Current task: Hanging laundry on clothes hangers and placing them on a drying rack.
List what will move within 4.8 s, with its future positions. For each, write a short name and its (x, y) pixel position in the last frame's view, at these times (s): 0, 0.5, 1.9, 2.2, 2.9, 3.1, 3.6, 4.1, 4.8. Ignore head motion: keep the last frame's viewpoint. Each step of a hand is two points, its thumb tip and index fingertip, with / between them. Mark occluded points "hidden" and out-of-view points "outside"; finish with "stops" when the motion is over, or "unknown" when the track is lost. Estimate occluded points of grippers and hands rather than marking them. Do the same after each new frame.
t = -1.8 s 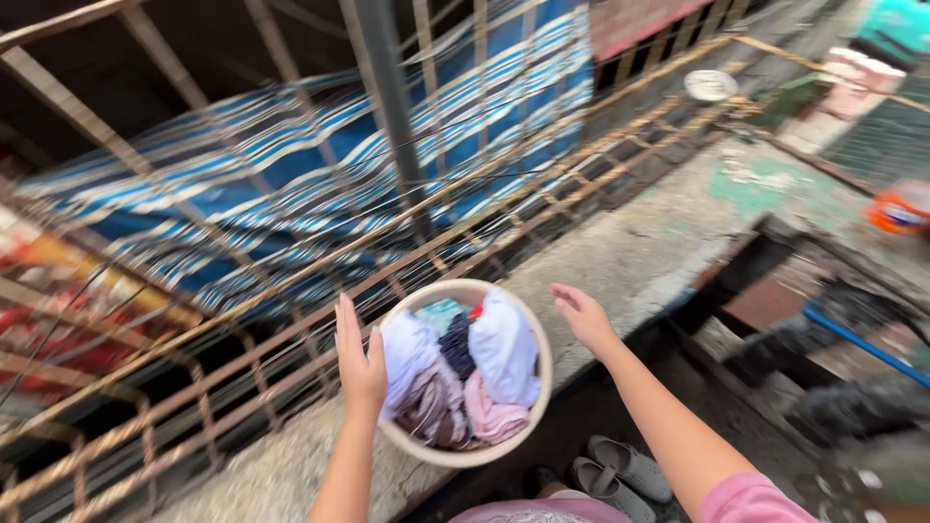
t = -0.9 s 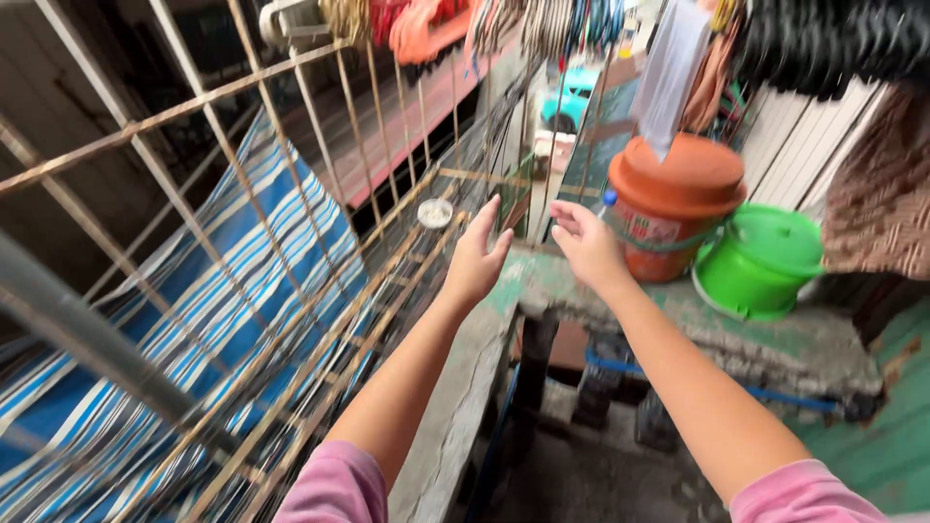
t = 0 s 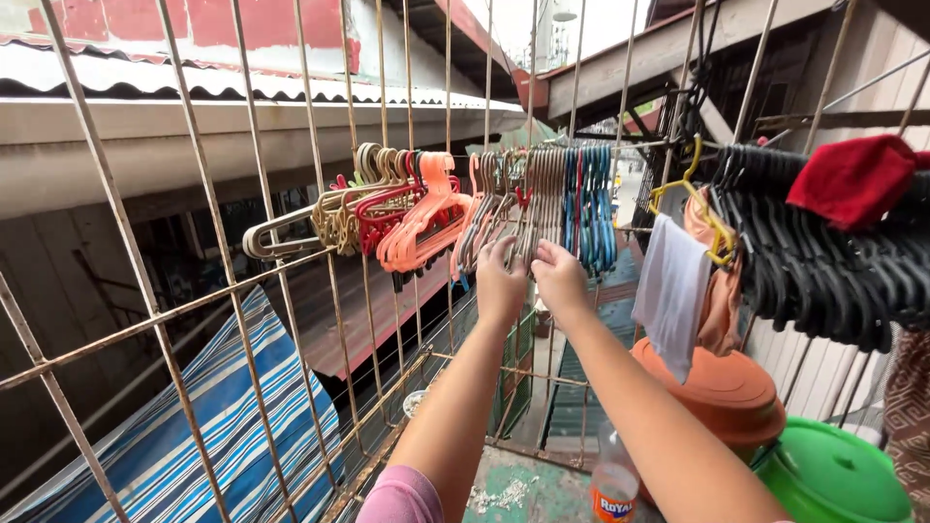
brown plastic hanger: hidden (540, 223) (545, 233) (549, 396) outside outside outside outside outside
left hand: (519, 259)/(511, 237) (534, 270)/(529, 263) (559, 317)/(546, 265) outside/(527, 423) outside unknown
right hand: (536, 261)/(543, 240) (544, 257)/(535, 258) (556, 267)/(549, 262) (576, 457)/(557, 436) outside outside outside outside outside

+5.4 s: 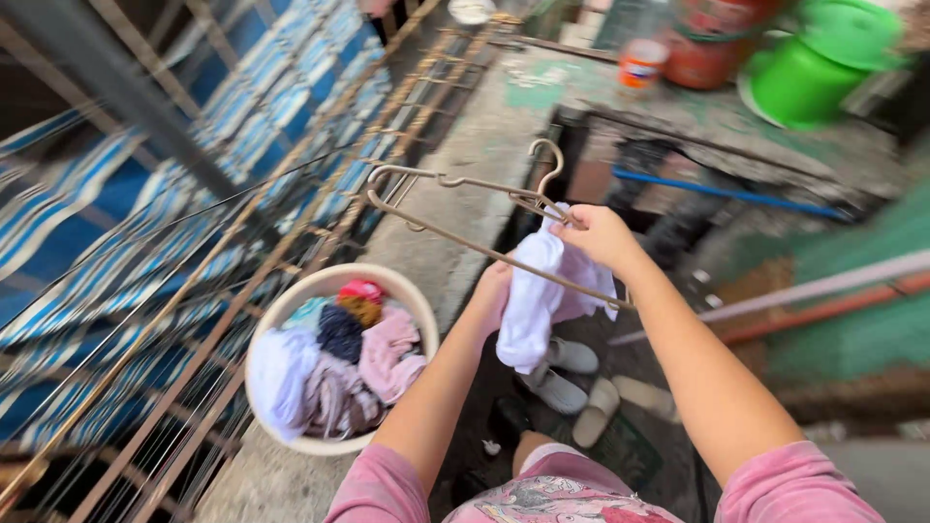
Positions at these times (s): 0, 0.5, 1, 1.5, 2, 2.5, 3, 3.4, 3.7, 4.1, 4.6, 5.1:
brown plastic hanger: (501, 221) (634, 224) (712, 249) (668, 188) (800, 156) (763, 242) (775, 257) (799, 257) (797, 262) (768, 262) (789, 241) (852, 272)
white tank top: (545, 291) (649, 294) (673, 285) (636, 290) (691, 280) (670, 285) (671, 286) (685, 285) (689, 291) (668, 295) (696, 312) (626, 292)
left hand: (525, 265)/(533, 250) (632, 278)/(653, 267) (671, 173)/(664, 176) (702, 232)/(719, 188) (606, 254)/(616, 251) (636, 188)/(646, 177) (634, 184)/(632, 176) (635, 197)/(651, 171) (624, 215)/(620, 234) (677, 219)/(661, 219) (678, 237)/(681, 230) (700, 235)/(720, 225)
right hand: (553, 229)/(559, 233) (709, 238)/(711, 235) (781, 248)/(780, 244) (718, 215)/(716, 227) (814, 190)/(814, 201) (852, 252)/(862, 254) (848, 256)/(824, 229) (871, 254)/(845, 230) (892, 255)/(863, 229) (823, 268)/(809, 245) (832, 254)/(878, 219) (637, 260)/(630, 241)

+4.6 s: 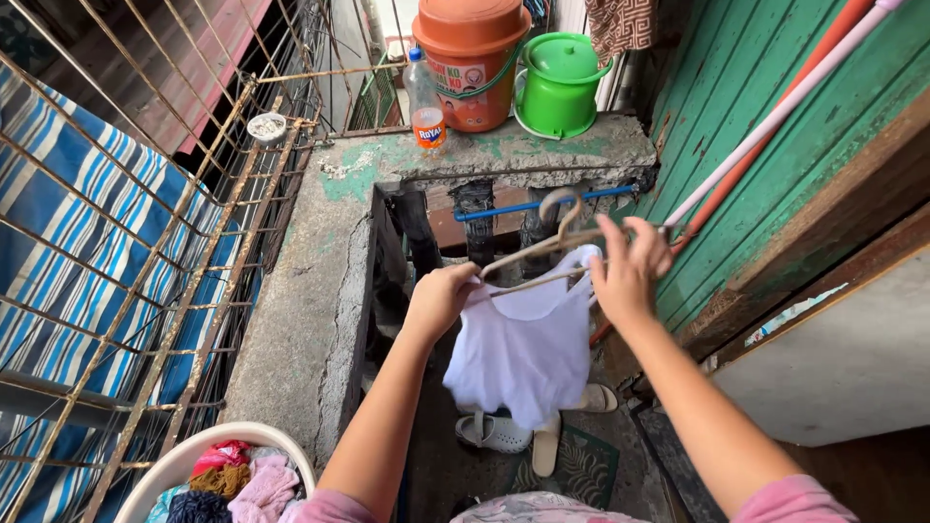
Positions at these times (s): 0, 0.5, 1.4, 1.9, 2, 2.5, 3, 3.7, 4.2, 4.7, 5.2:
brown plastic hanger: (559, 259) (592, 279) (530, 256) (525, 242) (536, 244) (523, 260) (514, 286) (533, 259) (533, 270) (522, 271) (518, 212)
white tank top: (523, 346) (467, 349) (488, 392) (511, 292) (508, 290) (514, 346) (527, 366) (535, 310) (496, 348) (518, 333) (510, 291)
left hand: (478, 289)/(479, 281) (476, 292)/(485, 278) (422, 291)/(424, 285) (432, 281)/(438, 271) (437, 274)/(443, 264) (433, 286)/(438, 275) (428, 306)/(438, 298) (451, 292)/(455, 267) (445, 277)/(436, 255) (438, 280)/(435, 274) (437, 222)/(431, 220)
right hand: (593, 256)/(603, 221) (474, 310)/(467, 292) (543, 332)/(535, 333) (613, 258)/(604, 254) (601, 261)/(593, 251) (613, 264)/(600, 266) (624, 281)/(610, 260) (624, 230)/(612, 210) (610, 262)/(607, 255) (605, 265)/(605, 254) (687, 231)/(700, 215)

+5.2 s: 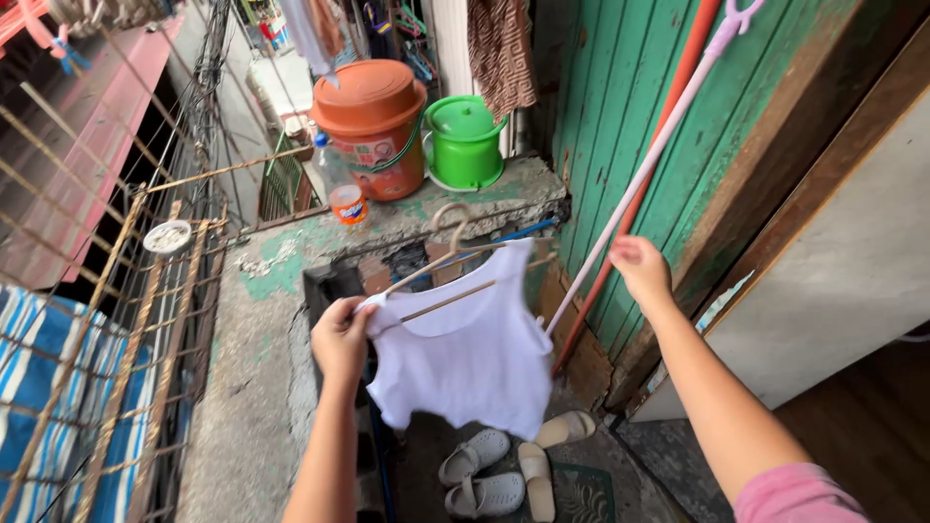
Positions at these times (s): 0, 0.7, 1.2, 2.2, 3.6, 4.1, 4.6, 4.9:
brown plastic hanger: (453, 276) (434, 253) (435, 157) (455, 70) outside outside hidden hidden
white tank top: (465, 356) (461, 271) (457, 231) (470, 245) (430, 82) outside outside hidden
pink forked pole: (639, 177) (638, 151) (574, 159) (496, 242) (481, 120) outside outside outside
left hand: (375, 305)/(368, 304) (385, 289)/(382, 290) (353, 194)/(347, 194) (318, 109)/(319, 109) (489, 264)/(468, 239) (417, 101)/(415, 76) outside outside
right hand: (608, 256)/(615, 239) (599, 217)/(600, 214) (532, 260)/(532, 265) (479, 292)/(486, 301) (476, 170)/(447, 186) unknown

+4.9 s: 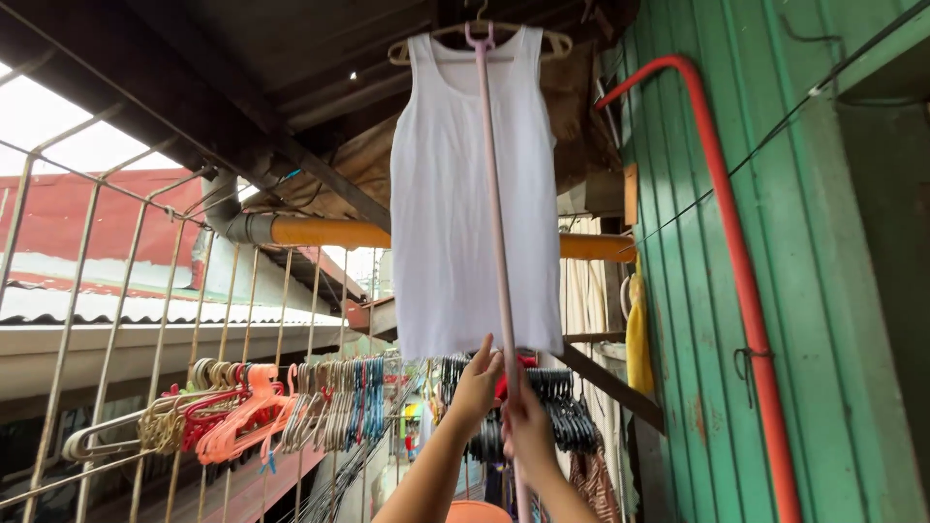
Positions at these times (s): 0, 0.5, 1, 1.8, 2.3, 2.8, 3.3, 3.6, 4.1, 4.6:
brown plastic hanger: (480, 41) (460, 38) (461, 47) hidden hidden hidden hidden hidden hidden hidden
white tank top: (475, 200) (467, 177) (445, 177) (468, 240) hidden hidden hidden hidden hidden hidden
pink forked pole: (504, 298) (494, 288) (488, 292) (506, 393) outside outside outside outside outside outside
left hand: (500, 357)/(489, 336) (490, 360)/(489, 347) (489, 371)/(491, 356) (508, 428)/(496, 405) outside outside outside outside outside unknown
right hand: (510, 403)/(515, 372) (497, 337)/(505, 311) (493, 347)/(500, 322) (508, 481)/(507, 457) outside outside outside outside outside outside

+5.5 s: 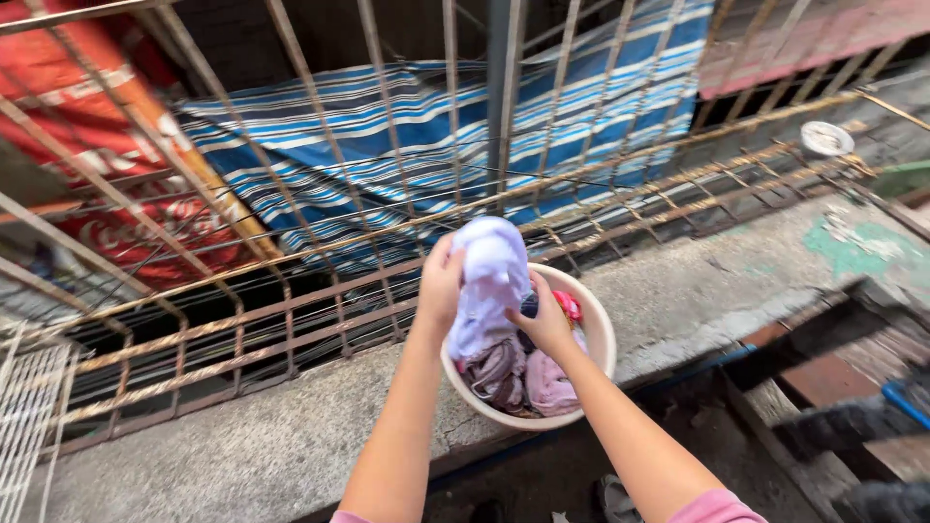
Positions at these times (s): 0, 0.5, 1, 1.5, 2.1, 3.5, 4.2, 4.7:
white tank top: (487, 283) (729, 312) outside outside outside outside hidden hidden
left hand: (465, 252)/(471, 239) (635, 257)/(665, 258) outside outside (924, 422)/(914, 430) outside unknown
right hand: (506, 314)/(531, 271) (782, 338)/(763, 323) outside outside outside outside outside outside

